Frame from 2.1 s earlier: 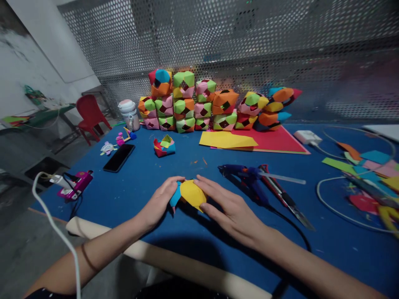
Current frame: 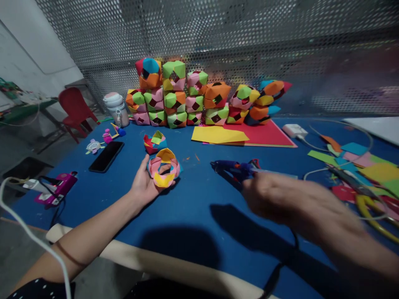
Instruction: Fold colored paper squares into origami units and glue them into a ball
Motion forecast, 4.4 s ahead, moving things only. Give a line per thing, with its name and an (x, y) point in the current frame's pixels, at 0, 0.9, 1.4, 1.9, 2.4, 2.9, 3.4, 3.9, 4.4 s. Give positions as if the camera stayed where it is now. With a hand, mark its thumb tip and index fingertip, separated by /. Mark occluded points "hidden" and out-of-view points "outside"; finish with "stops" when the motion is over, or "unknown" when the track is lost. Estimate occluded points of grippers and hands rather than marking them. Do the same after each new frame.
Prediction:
yellow, blue and pink origami half-ball: (164, 169) (163, 172) (173, 178) (176, 191) (179, 182) (178, 188) (177, 191) (182, 190) (187, 175)
left hand: (150, 156)/(164, 158) (153, 158)/(164, 157) (161, 164)/(173, 161) (175, 187)/(182, 177) (174, 177)/(173, 162) (177, 182)/(177, 167) (176, 186)/(179, 173) (177, 180)/(183, 170) (155, 151)/(141, 136)

